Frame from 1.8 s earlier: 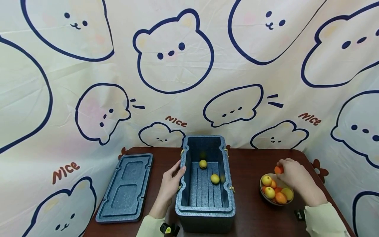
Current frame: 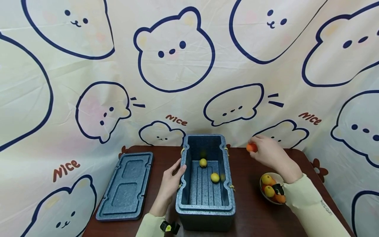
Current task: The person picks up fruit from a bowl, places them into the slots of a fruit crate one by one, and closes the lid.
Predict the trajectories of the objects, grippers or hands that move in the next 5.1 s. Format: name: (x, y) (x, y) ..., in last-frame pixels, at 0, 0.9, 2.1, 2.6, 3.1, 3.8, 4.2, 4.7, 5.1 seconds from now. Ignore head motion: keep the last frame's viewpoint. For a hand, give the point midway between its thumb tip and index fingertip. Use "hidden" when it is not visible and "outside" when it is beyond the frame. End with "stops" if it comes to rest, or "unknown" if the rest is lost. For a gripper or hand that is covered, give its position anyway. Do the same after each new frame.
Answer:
red-orange nectarine: (252, 147) (240, 145) (229, 145) (224, 145) (218, 146) (212, 149) (209, 150) (206, 151) (205, 165)
right hand: (246, 149) (235, 146) (222, 147) (217, 147) (211, 148) (205, 150) (202, 152) stops

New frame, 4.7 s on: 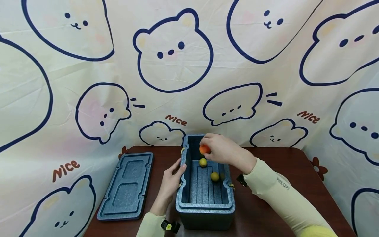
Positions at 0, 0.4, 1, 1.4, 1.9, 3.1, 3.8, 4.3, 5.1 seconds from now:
red-orange nectarine: (204, 149) (203, 164) (202, 188) stops
right hand: (199, 152) (199, 151) (200, 151) (204, 149) (222, 142) (265, 163) (259, 176) stops

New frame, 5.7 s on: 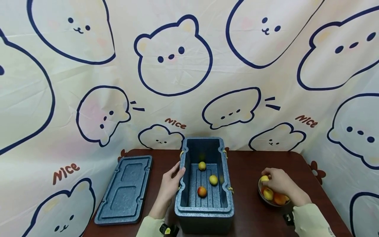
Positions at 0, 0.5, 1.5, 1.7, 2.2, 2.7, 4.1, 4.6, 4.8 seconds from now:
small yellow apple: (265, 180) (263, 173) (253, 154) (250, 153) (238, 149) (227, 148) (207, 151) (201, 154) (201, 155)
right hand: (258, 180) (256, 172) (246, 154) (243, 153) (231, 150) (219, 150) (200, 153) (195, 156) (194, 157)

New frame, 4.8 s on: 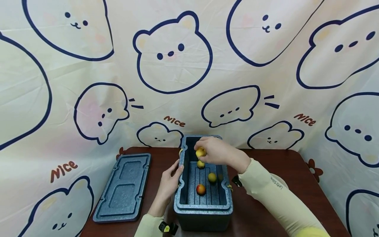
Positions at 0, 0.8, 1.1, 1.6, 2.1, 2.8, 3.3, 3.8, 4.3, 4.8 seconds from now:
small yellow apple: (201, 153) (205, 174) stops
right hand: (193, 155) (193, 157) (194, 156) (208, 151) (242, 147) (268, 173) (268, 184) (273, 188) (275, 191) (278, 185)

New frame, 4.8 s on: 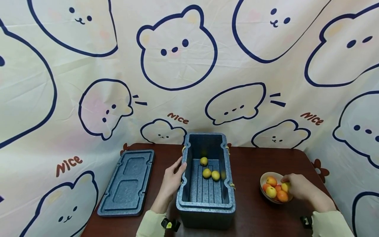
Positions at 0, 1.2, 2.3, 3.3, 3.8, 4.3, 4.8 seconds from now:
yellow lemon: (285, 188) (284, 170) (268, 153) (246, 145) (232, 145) (224, 146) (218, 147)
right hand: (282, 185) (278, 171) (260, 153) (239, 146) (225, 147) (217, 148) (211, 149)

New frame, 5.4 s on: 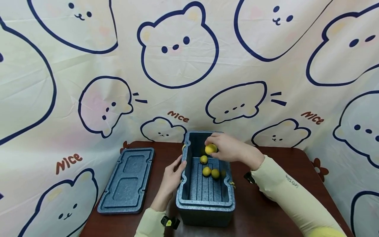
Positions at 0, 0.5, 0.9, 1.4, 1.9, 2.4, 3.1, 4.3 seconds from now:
yellow lemon: (211, 149) (205, 152) (204, 153) (197, 173) stops
right hand: (203, 151) (198, 153) (196, 154) (196, 154) (198, 155) (207, 150) (254, 145) (267, 181)

